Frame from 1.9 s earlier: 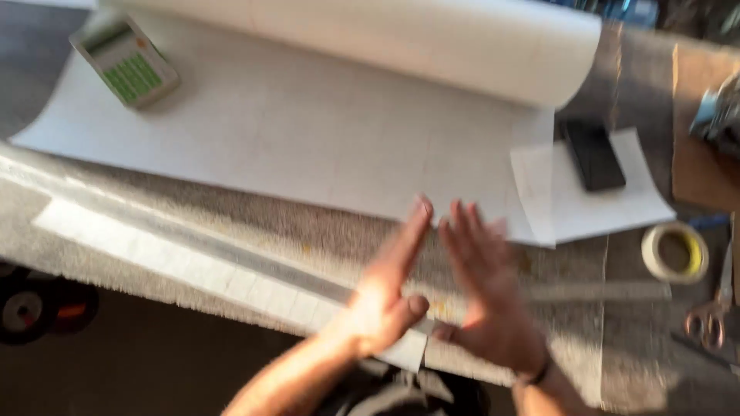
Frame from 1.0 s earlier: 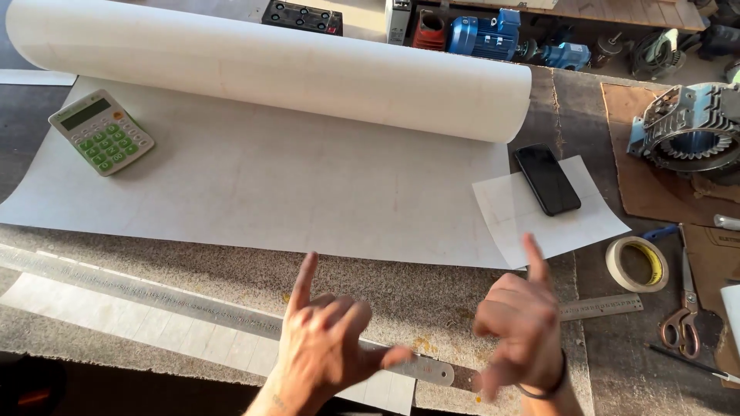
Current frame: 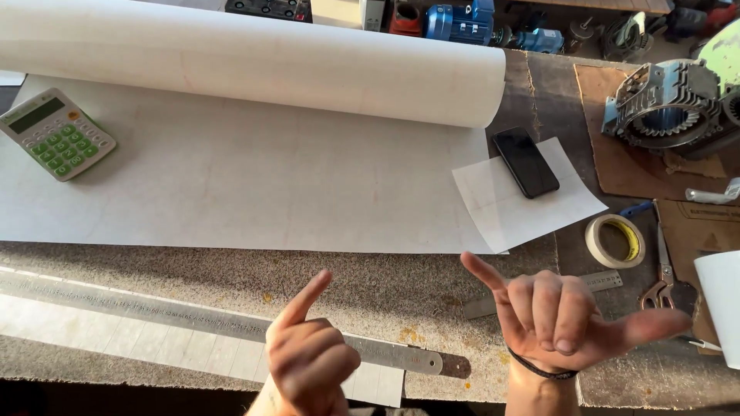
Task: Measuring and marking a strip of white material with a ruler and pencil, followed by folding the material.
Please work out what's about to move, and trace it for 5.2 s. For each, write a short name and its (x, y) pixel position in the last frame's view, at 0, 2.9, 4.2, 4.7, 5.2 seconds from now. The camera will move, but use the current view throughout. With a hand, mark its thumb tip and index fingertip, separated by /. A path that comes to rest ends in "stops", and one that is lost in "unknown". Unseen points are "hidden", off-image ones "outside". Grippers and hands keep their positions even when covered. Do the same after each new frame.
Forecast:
long steel ruler: (173, 315) (173, 309) (284, 308) stops
black pen with white tip: (696, 342) hidden (563, 264) (556, 247) (556, 247)
left hand: outside/(350, 367) (55, 282)/outside unknown
right hand: (670, 332)/(559, 347) (549, 316)/(559, 279) (568, 270)/(564, 261) (489, 269)/(487, 251) (469, 244)/(476, 248)

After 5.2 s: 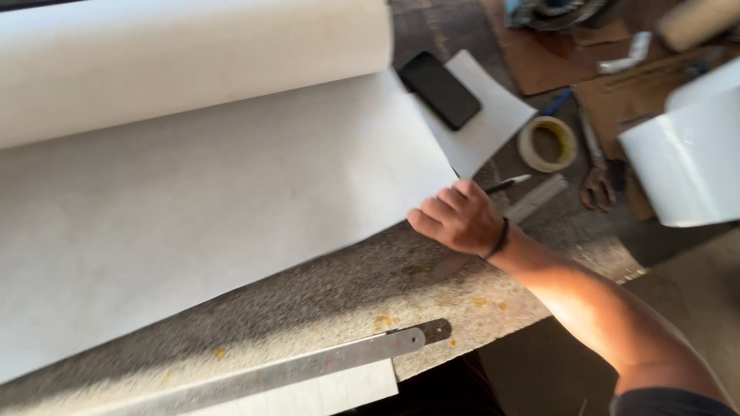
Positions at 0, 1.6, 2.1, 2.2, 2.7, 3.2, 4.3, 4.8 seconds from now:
long steel ruler: (243, 380) outside (102, 408) outside outside outside outside outside
marked white paper strip: (306, 396) outside outside outside outside outside outside outside
left hand: (62, 364)/(11, 356) outside outside outside outside outside outside outside
right hand: (411, 213)/(420, 214) (405, 241)/(392, 236) (365, 320)/(357, 324) unknown

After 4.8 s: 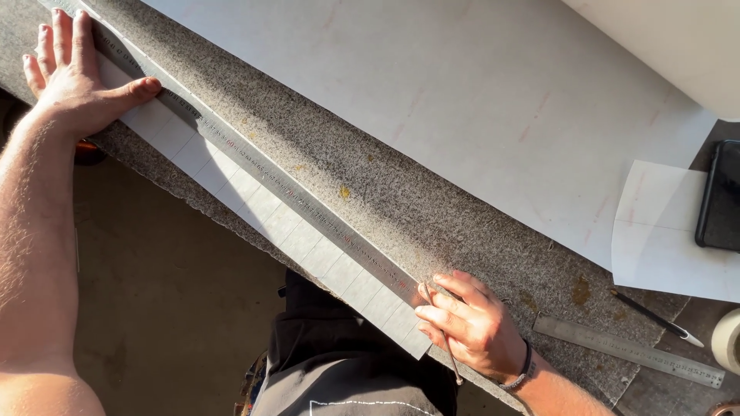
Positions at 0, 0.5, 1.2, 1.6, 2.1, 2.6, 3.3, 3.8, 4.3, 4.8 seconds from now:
long steel ruler: (231, 143) (230, 143) (249, 147) (251, 135) (217, 111) (217, 111) (233, 122) (234, 122) (242, 135) (243, 143)
marked white paper strip: (257, 206) (258, 204) (266, 216) (239, 198) (180, 169) (181, 166) (213, 186) (255, 208) (256, 215) (252, 222)
long steel nail: (444, 336) (444, 337) (431, 200) outside outside outside (180, 23) (239, 68) (237, 75) (292, 122)
left hand: (159, 85)/(81, 8) (159, 84)/(81, 10) (161, 93)/(76, 15) (167, 78)/(83, 6) (174, 84)/(94, 17) (172, 84)/(93, 17) (174, 90)/(92, 15) (176, 82)/(95, 15) (279, 177)/(222, 122) (281, 176)/(219, 120)
right hand: (423, 323)/(422, 312) (421, 323)/(424, 312) (408, 201)/(396, 183) (124, 3)/(134, 1) outside outside (144, 50)/(157, 45) (203, 95)/(212, 90) (207, 98)/(214, 92) (253, 141)/(261, 135)

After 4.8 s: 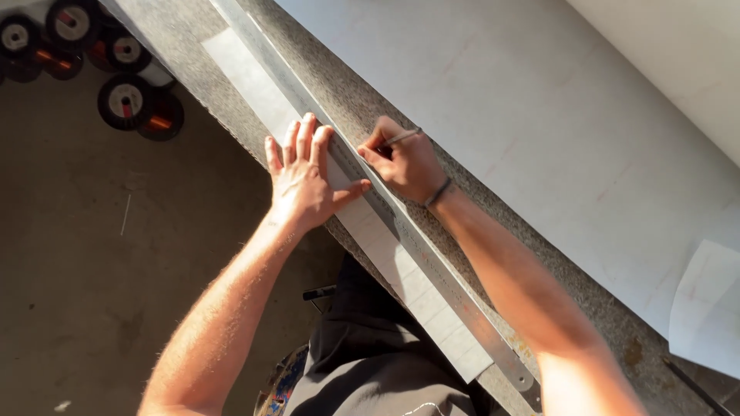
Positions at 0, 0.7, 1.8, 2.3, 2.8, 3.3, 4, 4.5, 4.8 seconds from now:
long steel ruler: (335, 150) (337, 149) (337, 149) (345, 167) (349, 179) (354, 183) (360, 193) (361, 191) (356, 182)
marked white paper strip: (353, 220) (368, 216) (368, 216) (389, 213) (394, 217) (407, 223) (412, 227) (409, 224) (399, 221)
long steel nail: (394, 141) (429, 182) (497, 267) (495, 277) (529, 321) (562, 355) (560, 369) (522, 329) (457, 250)
left hand: (371, 185)/(328, 127) (385, 227)/(372, 181) (437, 298)/(441, 262) (460, 349)/(472, 322) (458, 344)/(473, 320) (470, 344)/(476, 320) (487, 385)/(505, 359) (488, 387)/(503, 358) (482, 389)/(502, 361)
right hand: (357, 150)/(366, 147) (394, 197)/(404, 190) (458, 270)/(469, 271) (463, 272)/(476, 279) (491, 310)/(502, 315) (520, 340)/(531, 344) (517, 349)/(523, 344) (508, 340)/(514, 339) (448, 274)/(464, 273)

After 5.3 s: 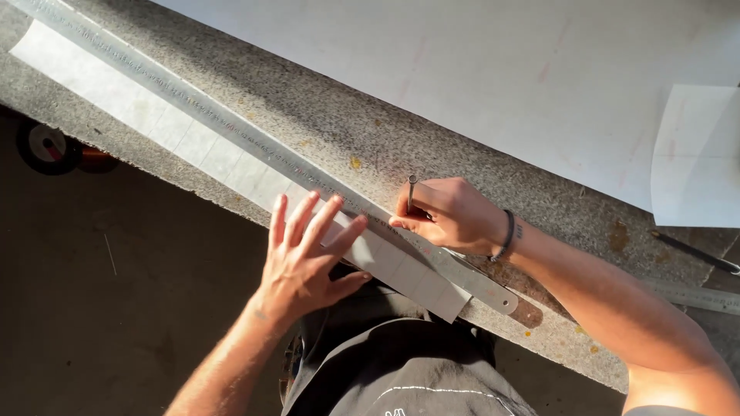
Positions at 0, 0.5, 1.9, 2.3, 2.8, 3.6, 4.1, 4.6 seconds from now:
long steel ruler: (237, 131) (209, 119) (136, 87) (103, 83) (110, 81) (230, 124) (212, 119) (238, 124)
marked white paper strip: (243, 171) (240, 176) (208, 175) (182, 167) (205, 175) (296, 202) (200, 208) (252, 221)
long steel nail: (410, 198) (279, 123) outside outside (89, 49) (437, 186) (646, 267) (627, 253)
left hand: (370, 272)/(365, 222) (363, 277)/(360, 221) (219, 151)/(188, 113) (205, 147)/(177, 113) (192, 146)/(174, 116) (239, 208)/(197, 162) (166, 217)/(144, 241) (246, 259)/(239, 245)
right hand: (400, 222)/(407, 218) (281, 156)/(288, 149) (101, 43)/(103, 29) outside (43, 39)/(61, 47) (511, 264)/(524, 246) (589, 259)/(618, 224) (573, 241)/(602, 212)

